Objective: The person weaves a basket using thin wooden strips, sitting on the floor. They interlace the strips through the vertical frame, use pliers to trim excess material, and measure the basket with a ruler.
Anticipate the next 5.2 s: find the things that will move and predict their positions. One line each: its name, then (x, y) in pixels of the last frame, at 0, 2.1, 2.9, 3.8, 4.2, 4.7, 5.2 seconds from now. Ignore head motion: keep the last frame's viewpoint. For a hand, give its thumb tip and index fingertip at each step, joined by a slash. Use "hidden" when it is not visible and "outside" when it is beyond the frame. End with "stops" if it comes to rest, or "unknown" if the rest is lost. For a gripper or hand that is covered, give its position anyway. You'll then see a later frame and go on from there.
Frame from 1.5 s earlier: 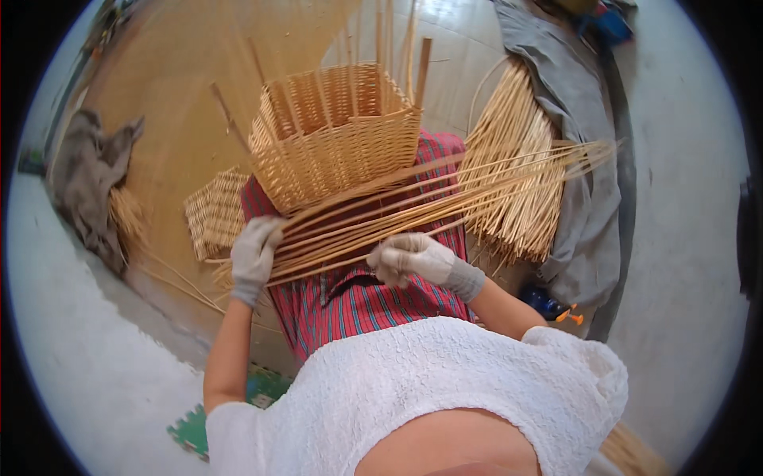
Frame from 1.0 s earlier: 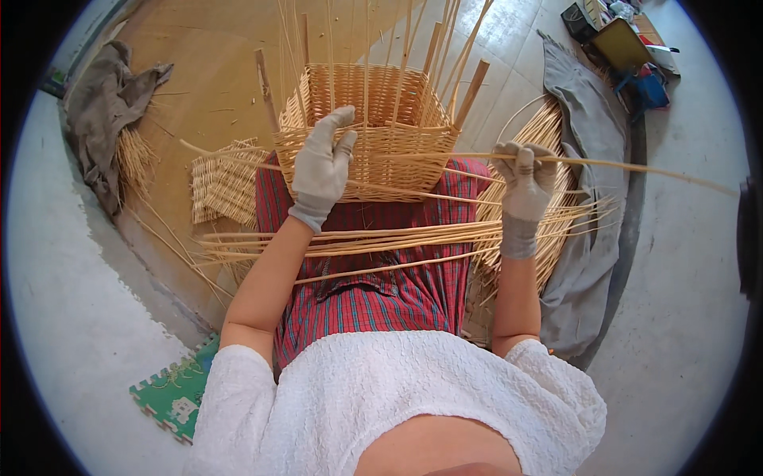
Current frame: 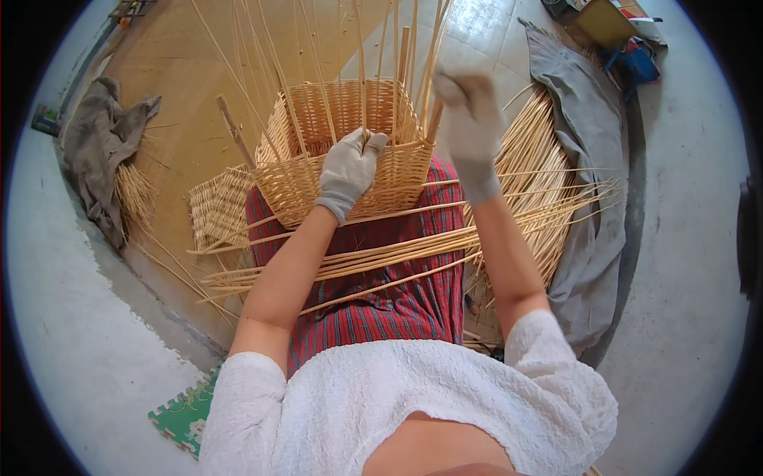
woven wicker basket: (343, 149) (341, 148) (351, 153) (339, 157) (343, 152) (344, 148) (328, 155)
thin wicker strip: (439, 77) (572, 187) (572, 187) hidden hidden hidden hidden
thin wicker strip: hidden (338, 35) (554, 154) (533, 96) (509, 105) (522, 100) (342, 178)
left hand: (383, 137)/(378, 149) (362, 132)/(356, 143) (356, 122)/(353, 120) (426, 147)/(419, 88) (396, 196)/(401, 154) (435, 138)/(428, 87) (409, 133)/(398, 98)
right hand: (445, 82)/(451, 72) (346, 22)/outside (497, 138)/(503, 136) (445, 136)/(444, 117) (444, 162)/(438, 148) (493, 119)/(500, 102) (393, 163)/(380, 158)

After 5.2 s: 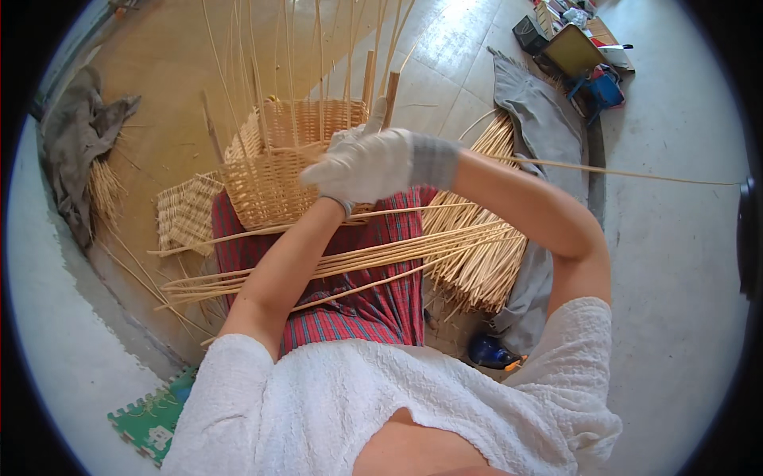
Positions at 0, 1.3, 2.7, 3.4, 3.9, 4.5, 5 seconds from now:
thin wicker strip: (381, 213) (346, 217) (472, 167) (309, 34) (453, 111) (404, 116) (474, 142)
left hand: (375, 147)/(368, 113) (286, 222)/(293, 214) (295, 143)/(287, 138) (301, 134)/(300, 156) (287, 127)/(279, 121) (352, 136)/(344, 149) (297, 236)/(298, 224)
right hand: (359, 170)/(347, 164) (307, 225)/(308, 205) (437, 168)/(447, 163) (337, 56)/(347, 40) (412, 141)/(412, 142) (412, 119)/(422, 96) (353, 247)/(359, 244)

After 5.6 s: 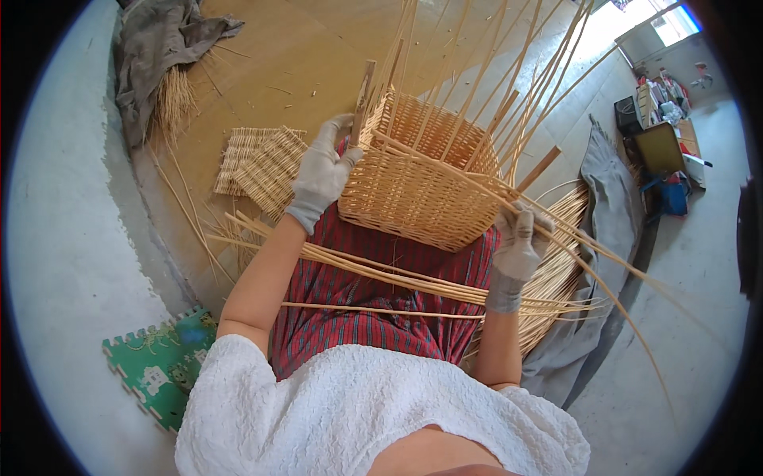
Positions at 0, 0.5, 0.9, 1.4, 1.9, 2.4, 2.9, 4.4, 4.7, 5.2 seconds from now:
woven wicker basket: (420, 169) (422, 169) (420, 170) (423, 175) (423, 170) (427, 172) (428, 173) (430, 168) (430, 168) (436, 167)
thin wicker strip: (542, 232) (536, 236) (556, 223) (475, 33) (567, 184) (496, 71) (619, 260) (565, 174) stops
thin wicker strip: hidden hidden hidden hidden hidden hidden hidden (438, 240) (440, 203) (318, 303)
left hand: (359, 153)/(353, 128) (349, 150)/(353, 129) (391, 142)/(386, 132) (402, 138)/(391, 147) (412, 148)/(396, 140) (451, 166)/(446, 175) (462, 164)/(445, 166) (332, 190)/(336, 173) (319, 187)/(335, 177) (361, 150)/(358, 122)
right hand: (524, 215)/(526, 212) (493, 209)/(496, 210) (497, 192)/(497, 195) (457, 51)/(479, 30) (504, 186)/(478, 178) (494, 117)/(507, 84) (520, 208)/(512, 197) (468, 247)/(469, 239) (461, 235)/(457, 229) (280, 271)/(275, 243)

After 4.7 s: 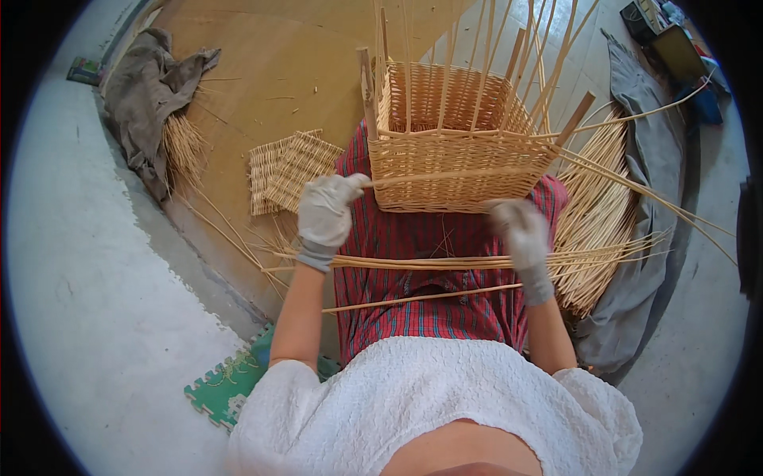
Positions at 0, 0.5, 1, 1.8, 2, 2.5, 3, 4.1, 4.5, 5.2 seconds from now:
thin wicker strip: (477, 174) (373, 316) (411, 300) (567, 153) (562, 152) (502, 125) (524, 142) (599, 151) (614, 178) hidden
left hand: (348, 190)/(361, 176) (377, 142)/(364, 113) (341, 100)/(365, 91) (373, 100)/(388, 118) (398, 138)/(388, 120) (395, 130)/(386, 122) (390, 102)/(366, 112) (501, 121)/(490, 124) (503, 128)/(495, 134) (453, 203)/(453, 203)
right hand: (507, 203)/(502, 196) (328, 294)/(315, 270) (370, 267)/(364, 259) (478, 136)/(495, 132) (477, 135)/(490, 126) (472, 119)/(474, 98) (514, 127)/(511, 124) (559, 132)/(569, 122) (583, 148)/(590, 133) (490, 168)/(486, 175)

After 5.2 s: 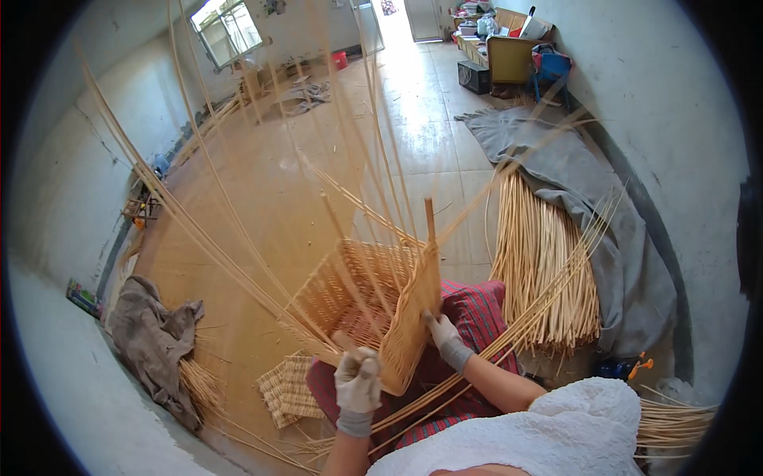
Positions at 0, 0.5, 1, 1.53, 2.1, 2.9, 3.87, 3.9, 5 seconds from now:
woven wicker basket: (364, 312) (373, 309) (374, 317) (375, 314) (375, 314) (373, 314) (375, 312) (374, 311) (379, 308)
thin wicker strip: hidden hidden hidden (465, 364) (480, 291) (514, 240) (481, 229) (484, 226) (350, 330)
left hand: (370, 354)/(371, 354) (409, 282)/(408, 263) (341, 353)/(322, 345) (379, 362)/(377, 356) (430, 347)/(427, 336) (385, 299)/(369, 281) (427, 283)/(400, 251) (433, 288)/(406, 253) (356, 305)/(367, 297)
right hand: (422, 310)/(431, 316) (432, 298)/(430, 277) (445, 316)/(439, 290) (457, 375)/(457, 367) (464, 300)/(457, 294) (524, 226)/(519, 222) (472, 221)/(456, 222) (468, 221)/(452, 224) (408, 288)/(413, 264)

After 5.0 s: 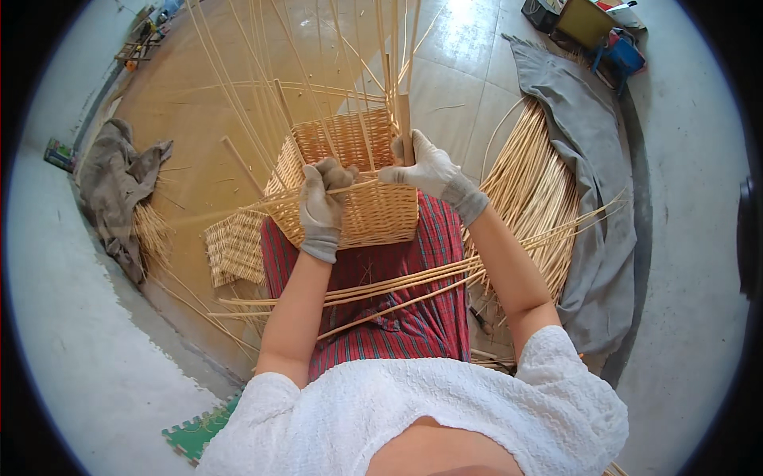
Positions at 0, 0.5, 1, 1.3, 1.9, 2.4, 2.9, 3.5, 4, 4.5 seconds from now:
thin wicker strip: (304, 195) (452, 53) hidden hidden hidden hidden hidden hidden hidden hidden
thin wicker strip: hidden hidden (370, 239) (341, 196) (463, 173) (319, 61) (469, 171) (408, 161) stops
thin wicker strip: hidden hidden hidden hidden hidden hidden hidden (443, 199) (495, 183) (356, 64)
left hand: (320, 168)/(336, 162) (450, 101)/(441, 68) (359, 263)/(357, 258) (323, 229)/(326, 222) (319, 194)/(299, 167) (369, 160)/(365, 174) (362, 165)/(359, 169) (334, 235)/(336, 221) (299, 201)/(278, 176) (338, 163)/(339, 179)
right hand: (386, 166)/(400, 143) (387, 144)/(399, 136) (385, 235)/(381, 227) (460, 174)/(454, 172) (460, 167)/(466, 163) (363, 77)/(357, 44) (448, 178)/(446, 165) (401, 206)/(404, 187) (452, 173)/(456, 174) (352, 79)/(351, 67)

